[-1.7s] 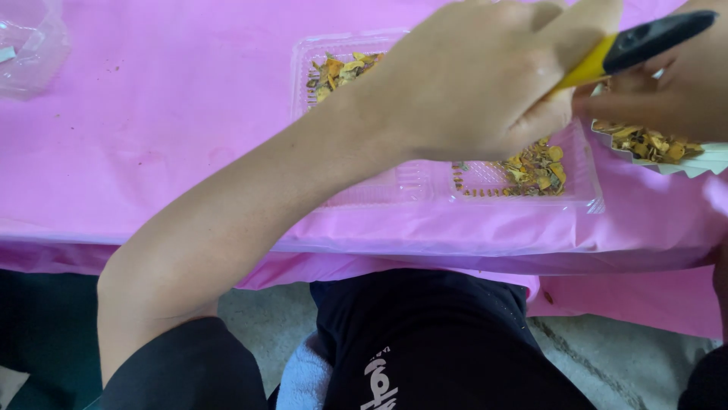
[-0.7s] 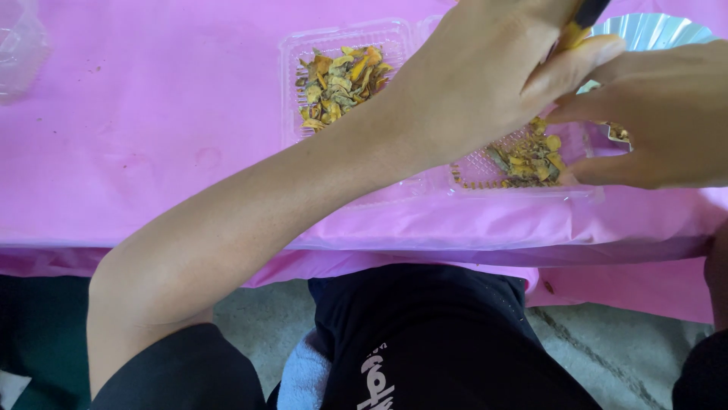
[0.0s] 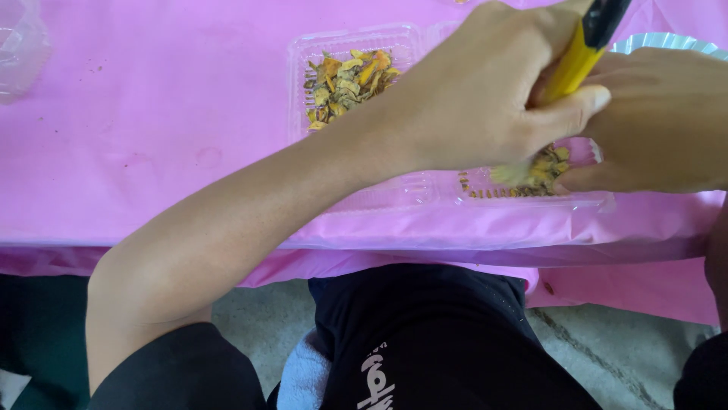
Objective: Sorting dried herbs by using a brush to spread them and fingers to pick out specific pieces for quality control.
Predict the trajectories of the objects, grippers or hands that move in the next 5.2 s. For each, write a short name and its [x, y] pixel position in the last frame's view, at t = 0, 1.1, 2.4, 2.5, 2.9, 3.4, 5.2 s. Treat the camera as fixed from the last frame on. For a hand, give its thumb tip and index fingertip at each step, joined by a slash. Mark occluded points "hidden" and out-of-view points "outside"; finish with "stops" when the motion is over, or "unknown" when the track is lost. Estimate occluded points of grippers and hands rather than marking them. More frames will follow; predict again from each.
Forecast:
yellow-handled paintbrush: [562, 87] [556, 65] [593, 70] [618, 91] [608, 101] [605, 77] [550, 64]
clear plastic clamshell tray: [441, 116] [454, 112] [453, 127] stops
left hand: [599, 90]/[558, 82] [567, 81]/[529, 75] [661, 73]/[599, 75] [692, 84]/[621, 94] [661, 90]/[620, 85] [671, 66]/[593, 74] [539, 73]/[526, 66]
right hand: [563, 177]/[544, 131] [567, 150]/[549, 138] [571, 115]/[578, 114] [577, 117]/[572, 112] [581, 111]/[548, 72] [680, 91]/[676, 89] [654, 117]/[657, 80]

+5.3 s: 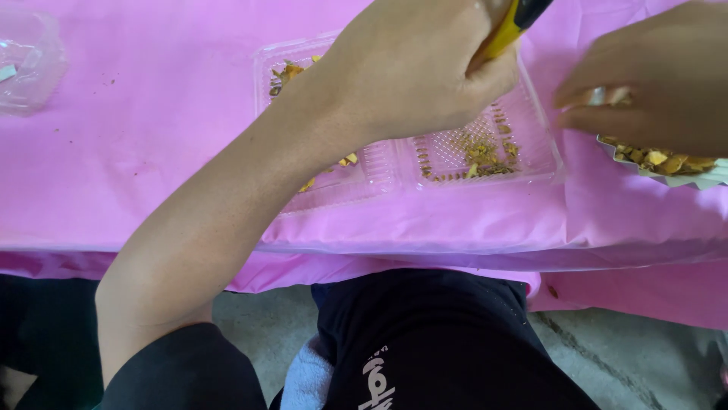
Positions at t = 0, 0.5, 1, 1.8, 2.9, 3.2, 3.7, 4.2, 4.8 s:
yellow-handled paintbrush: [494, 48] [491, 56] [495, 72] [475, 78] [484, 66] [488, 65] [482, 69] [484, 67] [482, 99]
left hand: [495, 56]/[468, 60] [494, 78]/[452, 79] [518, 67]/[481, 61] [490, 68]/[454, 67] [491, 69]/[469, 69] [490, 70]/[472, 71] [488, 72]/[459, 67] [493, 70]/[465, 64] [463, 109]/[488, 76]
right hand: [566, 111]/[562, 109] [522, 157]/[499, 148] [523, 163]/[499, 153] [507, 184]/[482, 197] [655, 90]/[636, 62] [537, 166]/[502, 182] [508, 192]/[497, 196] [608, 101]/[605, 97] [562, 213]/[564, 187]

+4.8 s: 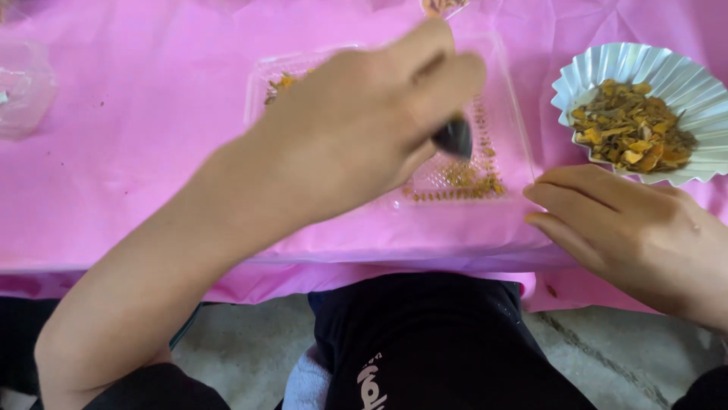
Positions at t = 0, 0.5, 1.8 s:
yellow-handled paintbrush: [446, 118] [428, 146] [305, 87]
fluted foil bowl: [642, 114] [642, 114] [475, 72]
left hand: [430, 128]/[448, 98] [424, 241]/[426, 178] [293, 155]/[330, 119]
right hand: [536, 221]/[536, 196] [660, 206]/[679, 164] [528, 119]/[540, 137]

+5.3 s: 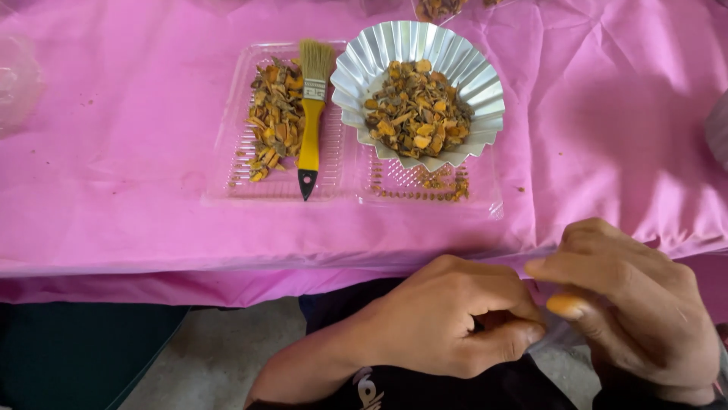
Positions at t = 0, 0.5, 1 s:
small clear plastic bag: [548, 319] [545, 305] [529, 292]
left hand: [531, 332]/[536, 334] [544, 358]/[516, 343] [532, 349]/[522, 317]
right hand: [560, 309]/[549, 260] [542, 334]/[537, 339] [516, 303]/[527, 327]

